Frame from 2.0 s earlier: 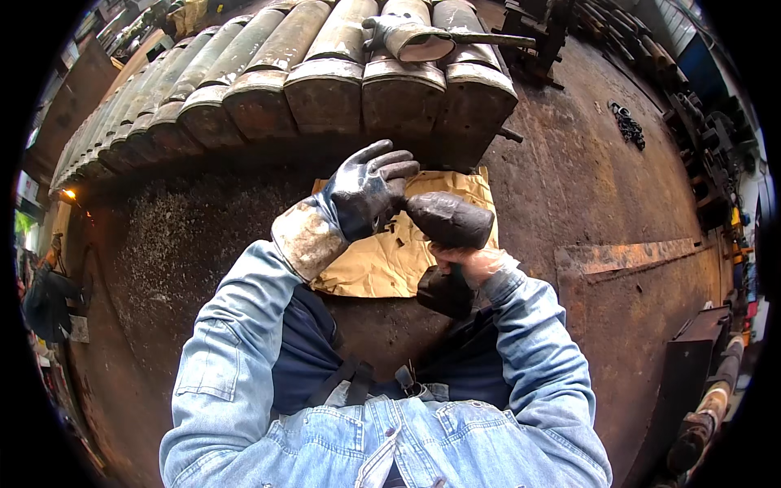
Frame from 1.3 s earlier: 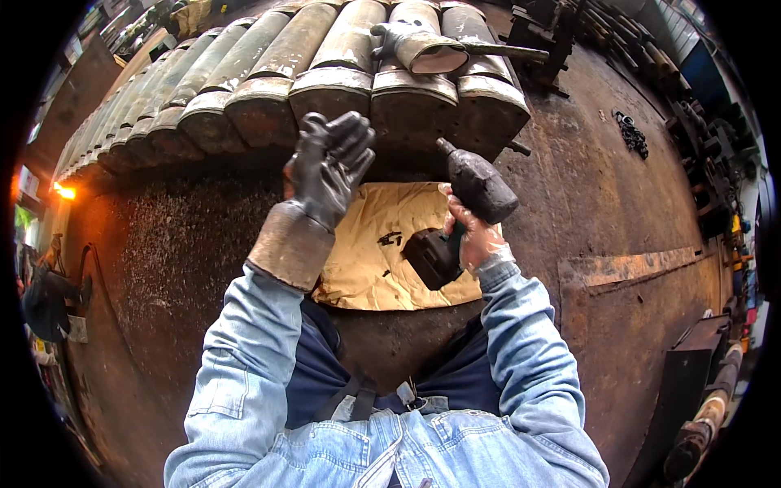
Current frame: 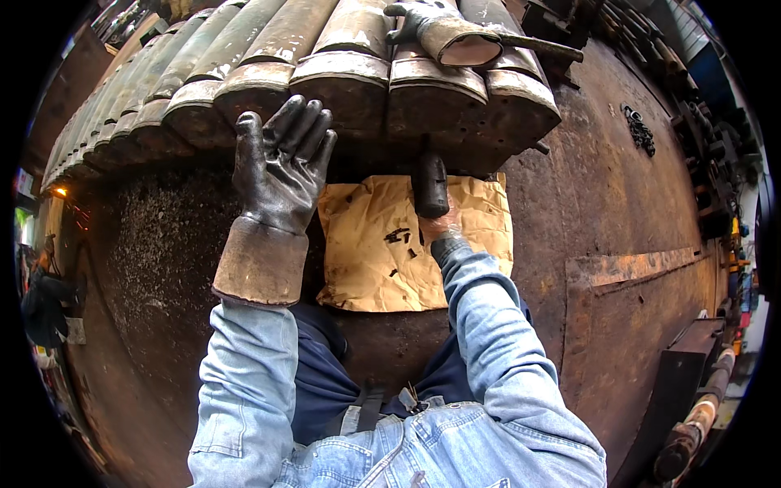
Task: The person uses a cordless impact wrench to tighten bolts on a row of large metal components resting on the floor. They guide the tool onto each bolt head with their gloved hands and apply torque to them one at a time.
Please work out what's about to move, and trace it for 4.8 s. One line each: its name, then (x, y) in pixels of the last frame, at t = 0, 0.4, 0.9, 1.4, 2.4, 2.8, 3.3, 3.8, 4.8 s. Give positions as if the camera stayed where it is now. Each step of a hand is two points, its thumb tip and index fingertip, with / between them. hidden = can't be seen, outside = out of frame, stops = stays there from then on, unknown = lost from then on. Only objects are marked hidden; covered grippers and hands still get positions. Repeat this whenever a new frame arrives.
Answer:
black cordless impact wrench: (431, 189) (430, 193) (423, 191) (431, 192) (448, 208) (473, 251) (476, 246) (478, 242) (481, 216)
left hand: (245, 116)/(301, 103) (270, 130)/(316, 126) (285, 133)/(323, 140) (342, 134)/(355, 150) (393, 141)/(396, 163) (443, 168)/(461, 195) (447, 165)/(459, 177) (439, 156)/(456, 169) (370, 152)/(372, 149)
right hand: (425, 186)/(423, 181) (403, 191)/(410, 190) (434, 180)/(421, 178) (412, 201)/(421, 190) (420, 225)/(432, 180) (445, 270)/(455, 217) (449, 275)/(454, 245) (455, 267)/(454, 246) (444, 235)/(452, 213)

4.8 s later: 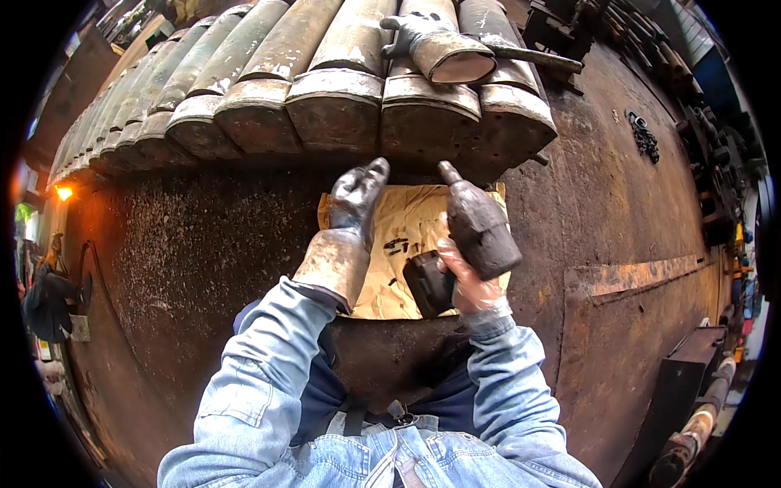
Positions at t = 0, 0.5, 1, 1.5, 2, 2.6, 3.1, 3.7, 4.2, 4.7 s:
black cordless impact wrench: (476, 232) (430, 200) (423, 191) (425, 189) (412, 186) (419, 186) (409, 189) (417, 198) (424, 229) (451, 254)
left hand: (372, 166)/(375, 162) (280, 144)/(331, 140) (256, 138)/(314, 132) (259, 134)/(316, 128) (263, 132)/(320, 126) (310, 132)/(345, 141) (314, 138)/(339, 152) (330, 143)/(352, 162) (401, 146)/(438, 179) (419, 172)/(458, 189)
right hand: (439, 250)/(449, 228) (404, 207)/(408, 209) (393, 201)/(393, 208) (393, 192)/(392, 187) (431, 176)/(417, 173) (410, 193)/(422, 178) (406, 198)/(419, 179) (406, 207)/(414, 189) (429, 225)/(417, 197) (420, 274)/(426, 222)

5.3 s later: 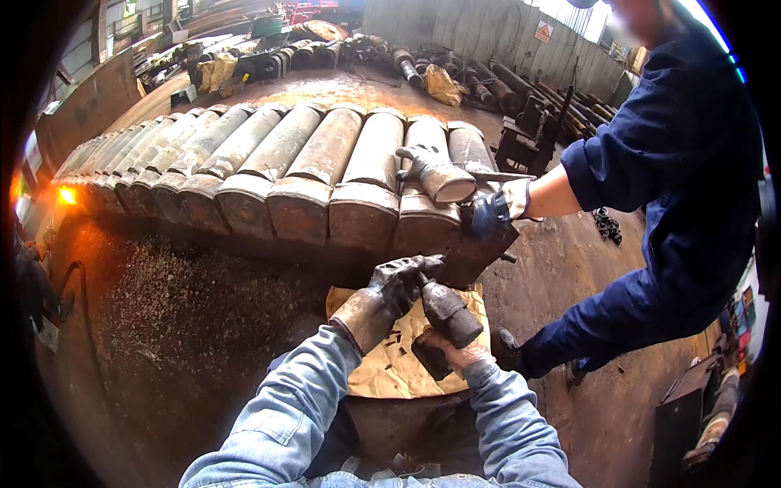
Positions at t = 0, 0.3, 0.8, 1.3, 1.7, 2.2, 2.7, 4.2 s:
black cordless impact wrench: (449, 317) (460, 313) (477, 309) (469, 311) (491, 303) (514, 297) (450, 280) (417, 265)
left hand: (420, 260)/(436, 262) (428, 252)/(448, 253) (443, 252)/(456, 255) (431, 249)/(445, 251) (436, 281)/(432, 272) (364, 220)/(400, 228) (294, 217)/(323, 212) (306, 221)/(336, 222)
right hand: (427, 339)/(431, 301) (437, 333)/(447, 299) (452, 328)/(449, 317) (447, 327)/(452, 305) (468, 314)/(470, 296) (490, 306)/(490, 296) (426, 288)/(429, 278) (411, 271)/(413, 262)

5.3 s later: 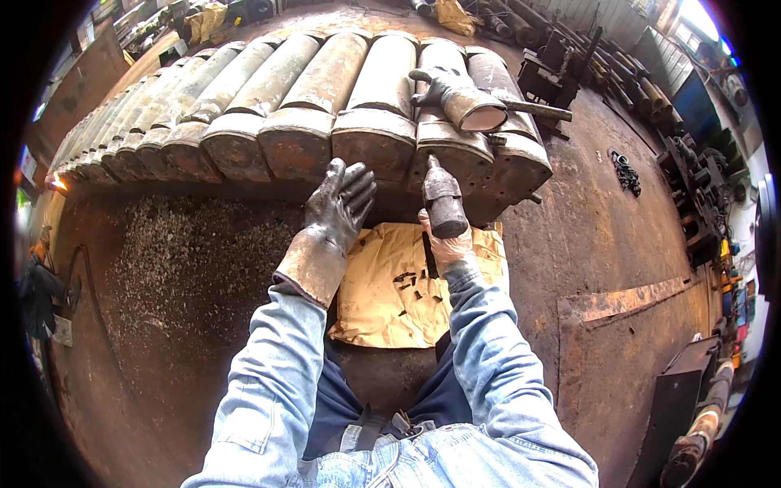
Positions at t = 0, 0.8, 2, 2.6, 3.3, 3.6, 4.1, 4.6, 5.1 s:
black cordless impact wrench: (443, 203) (454, 258) (499, 272) (551, 272) (551, 270) (555, 273) (571, 276) (562, 275) (575, 276)
dark steel bolt: (497, 140) (497, 140) (497, 140) (497, 140) (490, 136) (488, 135) (483, 132) (510, 146) (532, 159)
left hand: (335, 160)/(363, 168) (419, 180)/(446, 196) (463, 204)/(480, 202) (500, 213)/(502, 182) (500, 118)/(503, 109) (504, 119)/(505, 111) (495, 116)/(493, 107) (491, 110)/(488, 102) (504, 119)/(500, 109)
right hand: (422, 201)/(431, 180) (428, 274)/(432, 228) (477, 294)/(478, 268) (525, 285)/(526, 264) (532, 282)/(532, 270) (533, 287)/(542, 255) (551, 286)/(553, 266) (540, 286)/(548, 262) (559, 283)/(556, 271)

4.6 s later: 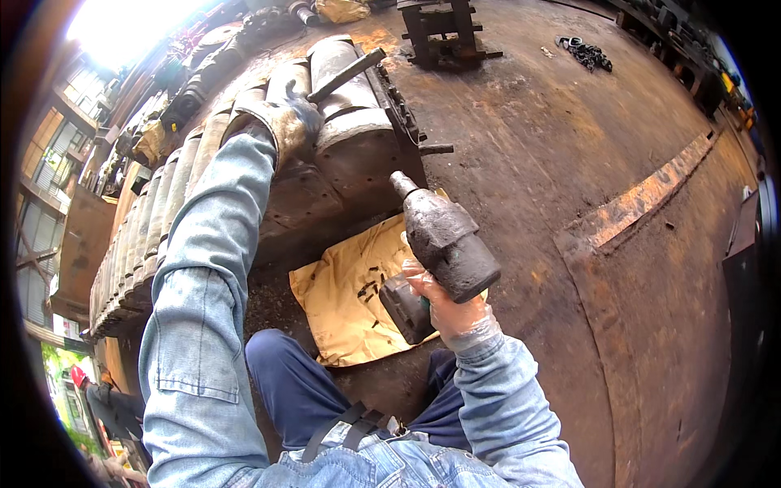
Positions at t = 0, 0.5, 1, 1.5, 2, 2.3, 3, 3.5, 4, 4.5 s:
black cordless impact wrench: (445, 248) (455, 244) (493, 247) (513, 253) (495, 247) (475, 242) (358, 242) (345, 262) (356, 258) (336, 258)
crumpled brown paper sheet: (366, 289) (366, 289) (366, 289) (366, 289) (366, 289) (366, 289) (366, 289) (367, 296) (389, 291) (342, 300)
dark steel bolt: (341, 132) (379, 124) (415, 118) (418, 113) (420, 108) (414, 116) hidden hidden hidden hidden
left hand: (303, 116)/(300, 109) (321, 112)/(317, 105) (406, 107)/(399, 102) (399, 114)/(403, 109) (422, 110)/(411, 100) (398, 119)/(407, 111) (206, 304)/(237, 291) (303, 324)/(297, 329) (326, 321)/(317, 327) (283, 358)/(276, 337)
right hand: (407, 278)/(419, 240) (422, 268)/(417, 253) (454, 267)/(447, 257) (473, 273)/(468, 258) (453, 272)/(447, 257) (437, 265)/(432, 254) (340, 271)/(342, 250) (332, 289)/(328, 268) (339, 277)/(345, 258) (323, 283)/(324, 259)

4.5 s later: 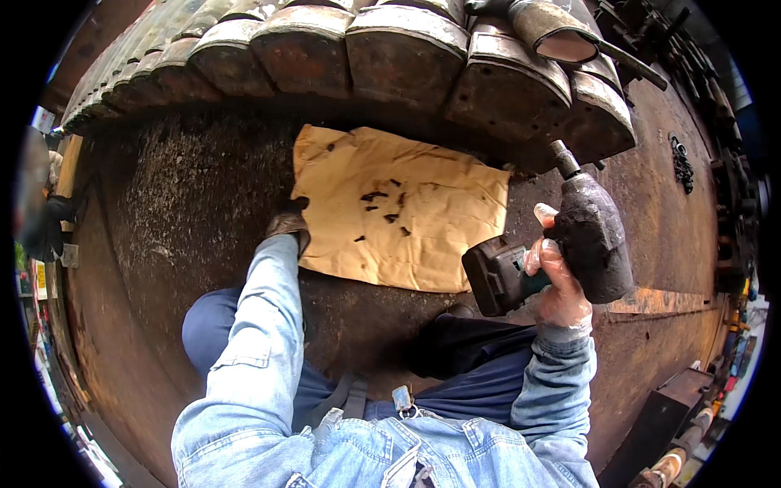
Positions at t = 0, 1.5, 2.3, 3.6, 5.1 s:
black cordless impact wrench: (586, 240) (540, 225) (527, 212) (493, 241) (466, 130)
crumpled brown paper sheet: (397, 210) (360, 199) stops
left hand: (294, 239)/(297, 208) (294, 344)/(290, 337) (291, 280)/(289, 278) (92, 69)/(138, 40) (179, 80)/(241, 73)
right hand: (546, 249)/(550, 218) (505, 244)/(502, 210) (473, 217)/(493, 194) (441, 223)/(451, 206) (437, 135)/(455, 130)

